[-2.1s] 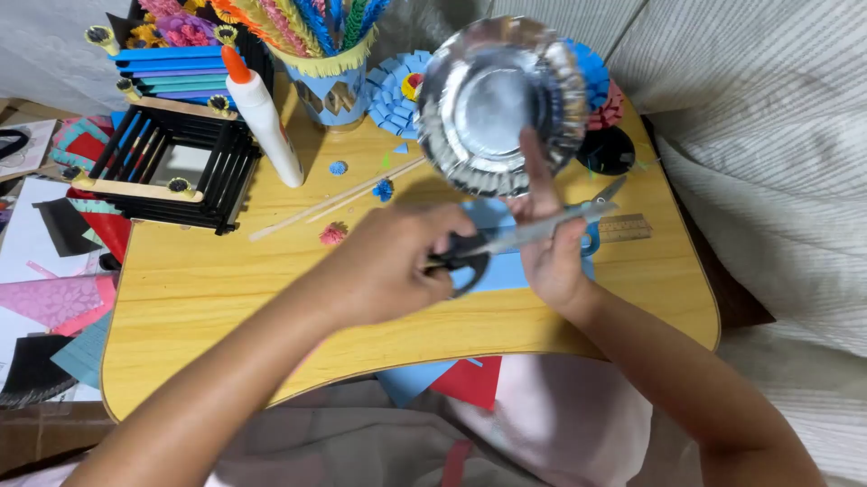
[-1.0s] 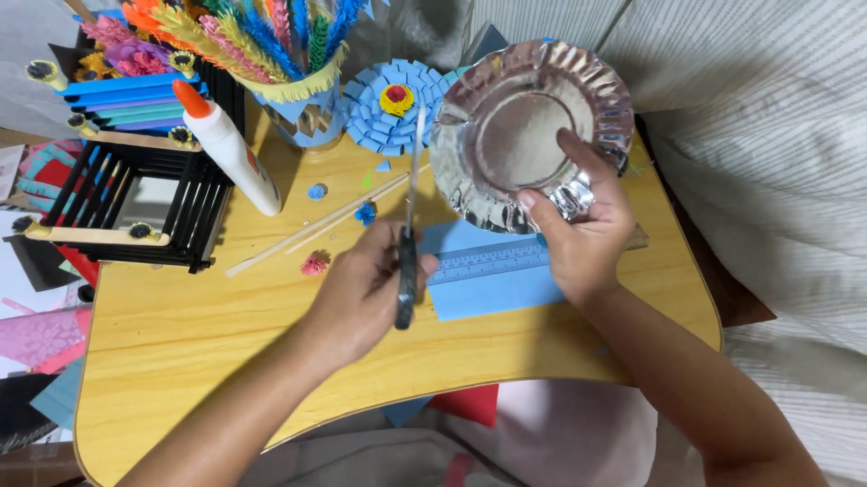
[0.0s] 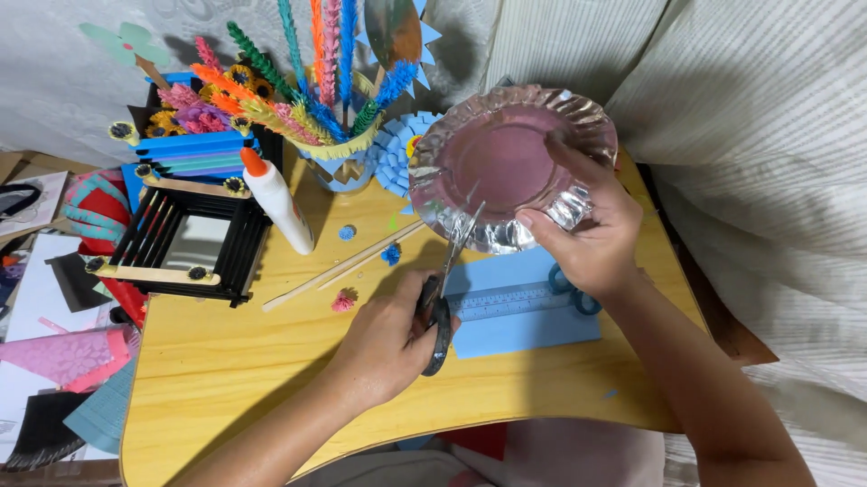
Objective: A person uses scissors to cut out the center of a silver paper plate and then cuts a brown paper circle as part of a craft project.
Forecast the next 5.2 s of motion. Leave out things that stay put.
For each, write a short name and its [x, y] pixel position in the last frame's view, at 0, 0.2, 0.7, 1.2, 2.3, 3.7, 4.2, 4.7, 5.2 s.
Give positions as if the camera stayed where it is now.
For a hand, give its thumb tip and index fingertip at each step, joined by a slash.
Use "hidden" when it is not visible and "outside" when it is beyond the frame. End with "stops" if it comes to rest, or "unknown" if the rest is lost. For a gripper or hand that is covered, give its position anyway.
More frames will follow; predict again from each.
black-handled scissors: [444, 280] [445, 275] [437, 274] [421, 264] [414, 262] [405, 279] [402, 291] [395, 299] [389, 298]
silver paper plate: [508, 166] [508, 165] [517, 166] [499, 180] [485, 186] [467, 207] [461, 214] [463, 212] [468, 219]
left hand: [453, 321]/[439, 287] [450, 319]/[437, 287] [445, 319]/[436, 288] [416, 302]/[417, 266] [409, 301]/[408, 270] [408, 294]/[399, 261] [403, 293]/[390, 279] [395, 296]/[383, 289] [390, 302]/[383, 274]
right hand: [523, 215]/[550, 150] [518, 221]/[555, 147] [517, 225]/[561, 152] [505, 232]/[523, 168] [498, 232]/[535, 148] [476, 256]/[504, 172] [477, 262]/[498, 178] [482, 263]/[497, 177] [494, 264]/[496, 182]

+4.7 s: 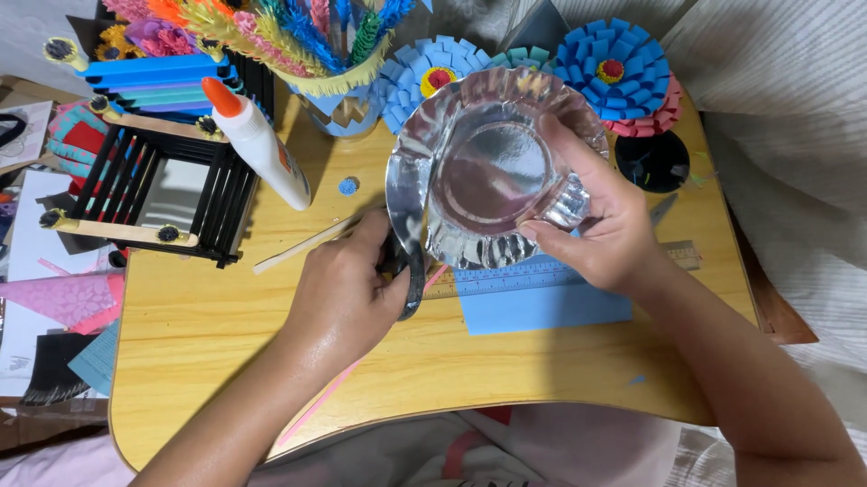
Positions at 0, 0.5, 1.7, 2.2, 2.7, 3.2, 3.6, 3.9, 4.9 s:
black-handled scissors: [408, 268] [401, 266] [393, 265] [394, 258] [395, 258] [404, 247] [406, 248] [403, 248] [401, 254]
silver paper plate: [494, 170] [497, 179] [493, 199] [496, 211] [502, 217] [496, 171] [505, 185] [508, 187] [503, 206]
left hand: [408, 264]/[394, 256] [403, 271]/[395, 238] [399, 275]/[392, 246] [393, 275]/[390, 254] [390, 280]/[387, 258] [412, 258]/[401, 226] [408, 268]/[392, 223] [405, 272]/[394, 229] [400, 271]/[386, 241]
right hand: [511, 233]/[541, 128] [524, 232]/[536, 133] [537, 238]/[519, 183] [536, 245]/[517, 194] [549, 247]/[523, 202] [528, 276]/[542, 167] [501, 223]/[508, 211] [510, 227]/[521, 216] [514, 238]/[524, 214]

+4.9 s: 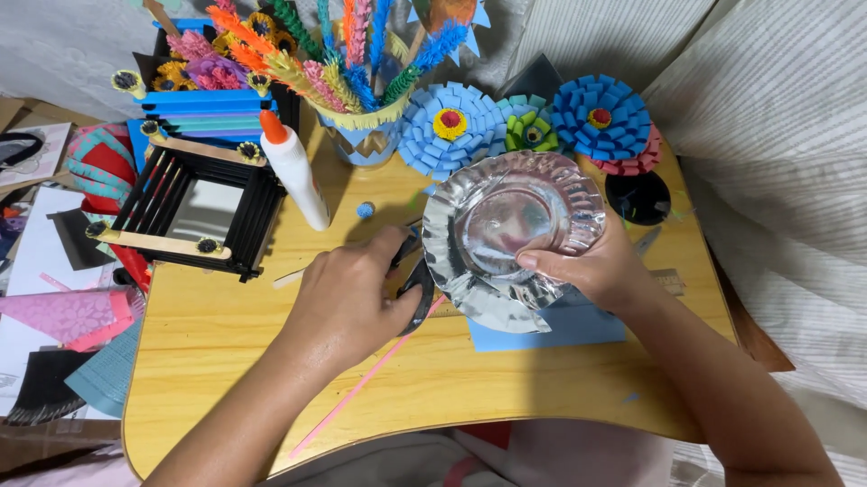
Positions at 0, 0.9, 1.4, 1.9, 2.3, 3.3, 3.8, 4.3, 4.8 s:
black-handled scissors: [416, 271] [416, 274] [414, 274] [430, 275] [436, 274] [426, 275] stops
silver paper plate: [511, 230] [516, 238] [517, 242] [522, 224] [535, 219] [517, 225] [516, 227] [516, 228] [518, 235]
left hand: [416, 286]/[402, 259] [414, 291]/[405, 267] [409, 292]/[409, 264] [432, 295]/[420, 260] [432, 293]/[422, 264] [425, 289]/[411, 263] [427, 285]/[414, 254] [423, 283]/[412, 260] [423, 285]/[413, 265]
right hand: [520, 258]/[529, 237] [525, 265]/[531, 251] [532, 271]/[534, 260] [494, 300]/[488, 269] [501, 246]/[474, 233] [485, 262]/[469, 267] [486, 261]/[478, 256] [502, 271]/[491, 233] [529, 281]/[508, 269]

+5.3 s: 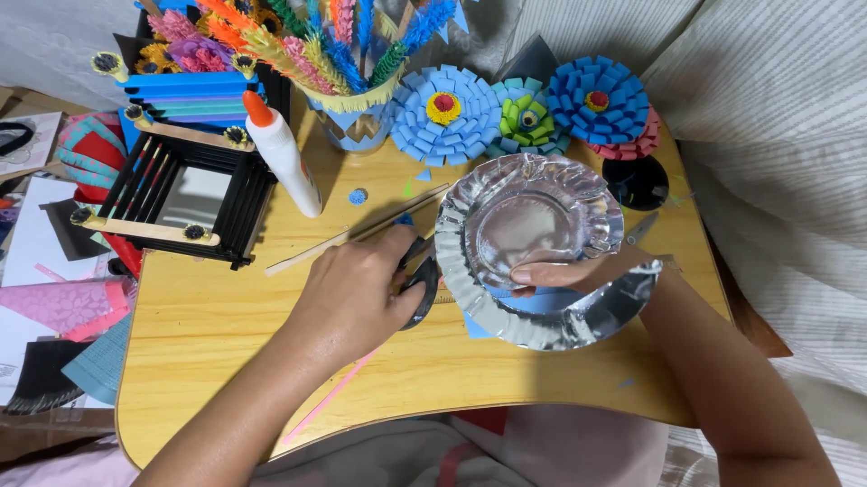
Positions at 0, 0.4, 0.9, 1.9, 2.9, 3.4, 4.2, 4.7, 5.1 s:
black-handled scissors: [423, 264] [421, 265] [410, 249] [422, 258] [420, 261] [418, 263] [417, 260] [427, 259] [425, 261]
silver paper plate: [524, 235] [526, 240] [504, 189] [521, 209] [520, 220] [519, 227] [513, 215] [521, 203] [521, 209]
left hand: [418, 281]/[409, 265] [414, 287]/[408, 271] [415, 266]/[402, 235] [420, 278]/[409, 245] [420, 277]/[409, 256] [418, 278]/[407, 255] [418, 275]/[409, 258] [427, 278]/[411, 248] [427, 280]/[412, 241]
right hand: [535, 289]/[522, 272] [546, 289]/[531, 278] [515, 206]/[535, 226] [507, 238]/[517, 192] [511, 252]/[511, 193] [511, 260]/[506, 236] [514, 245]/[511, 216] [494, 236]/[496, 202] [488, 228]/[492, 217]

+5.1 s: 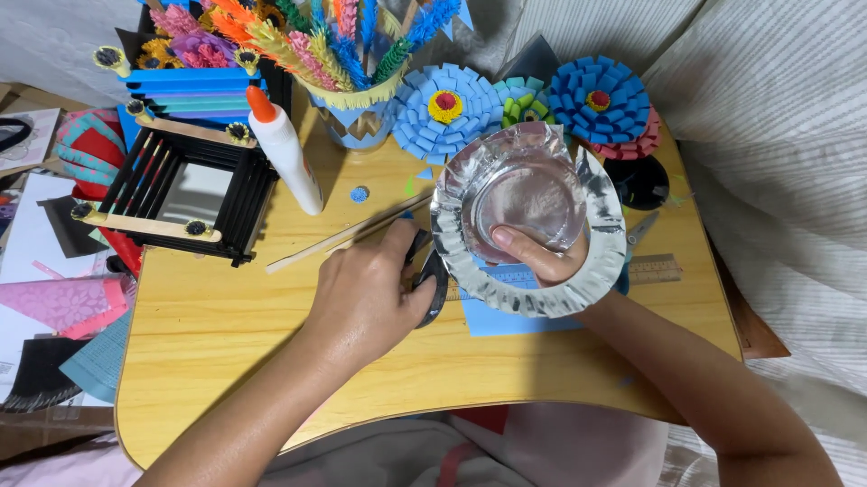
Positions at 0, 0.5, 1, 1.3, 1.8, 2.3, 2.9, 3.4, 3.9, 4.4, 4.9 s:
silver paper plate: [524, 211] [522, 211] [524, 211] [519, 216] [523, 221] [527, 231] [510, 196] [524, 213] [524, 218] [521, 222] [521, 226]
left hand: [429, 282]/[414, 243] [422, 280]/[411, 248] [424, 282]/[408, 255] [421, 280]/[407, 253] [423, 281]/[408, 257] [422, 283]/[406, 264] [416, 277]/[406, 246] [424, 285]/[415, 246] [424, 282]/[412, 244] [425, 283]/[413, 246] [425, 284]/[416, 251]
right hand: [491, 230]/[495, 218] [497, 244]/[512, 187] [501, 247]/[517, 185] [494, 251]/[508, 189] [496, 250]/[506, 181] [502, 247]/[509, 175] [527, 211]/[527, 205] [511, 223]/[515, 217] [513, 230]/[513, 226] [513, 236]/[506, 234] [513, 239]/[510, 239]

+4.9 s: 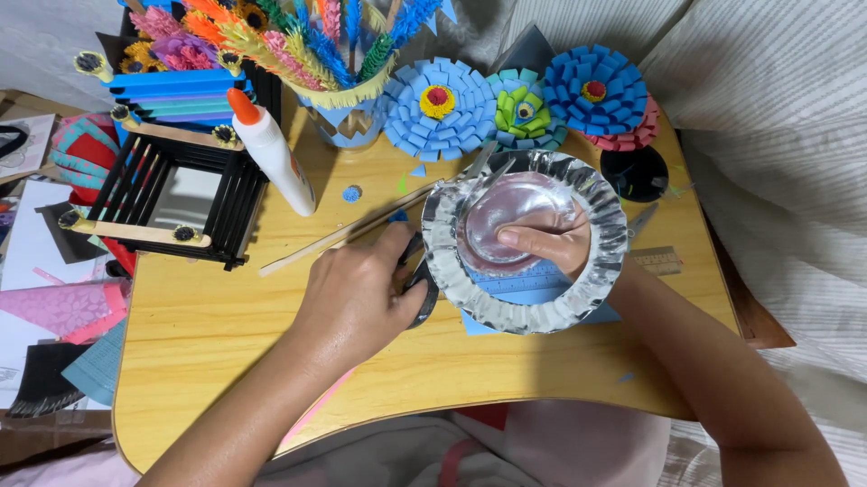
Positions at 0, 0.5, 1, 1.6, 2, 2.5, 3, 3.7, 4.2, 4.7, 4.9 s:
black-handled scissors: [417, 262] [418, 262] [422, 266] [422, 267] [425, 236] [424, 225] [461, 218] [338, 189] [328, 202] [436, 195] [447, 197]
silver paper plate: [518, 222] [518, 227] [521, 238] [523, 242] [532, 222] [658, 125] [552, 211] [427, 193] [411, 210] [507, 214] [514, 209]
crimped silver plate rim: hidden hidden hidden hidden [552, 245] [661, 170] [583, 237] [664, 158] hidden hidden hidden
left hand: [420, 283]/[410, 250] [419, 283]/[412, 249] [422, 290]/[414, 255] [417, 293]/[418, 264] [421, 281]/[408, 249] [438, 270]/[412, 227] [479, 273]/[455, 226] [381, 226]/[345, 193] [367, 242]/[332, 211] [469, 236]/[434, 203] [478, 235]/[448, 205]
right hand: [510, 235]/[507, 235] [519, 246]/[515, 246] [527, 247]/[520, 246] [526, 252]/[516, 247] [530, 249]/[528, 238] [641, 142]/[674, 86] [546, 234]/[539, 226] [830, 78]/[711, 53] [683, 147]/[691, 122] [571, 256]/[553, 192] [520, 248]/[563, 146]

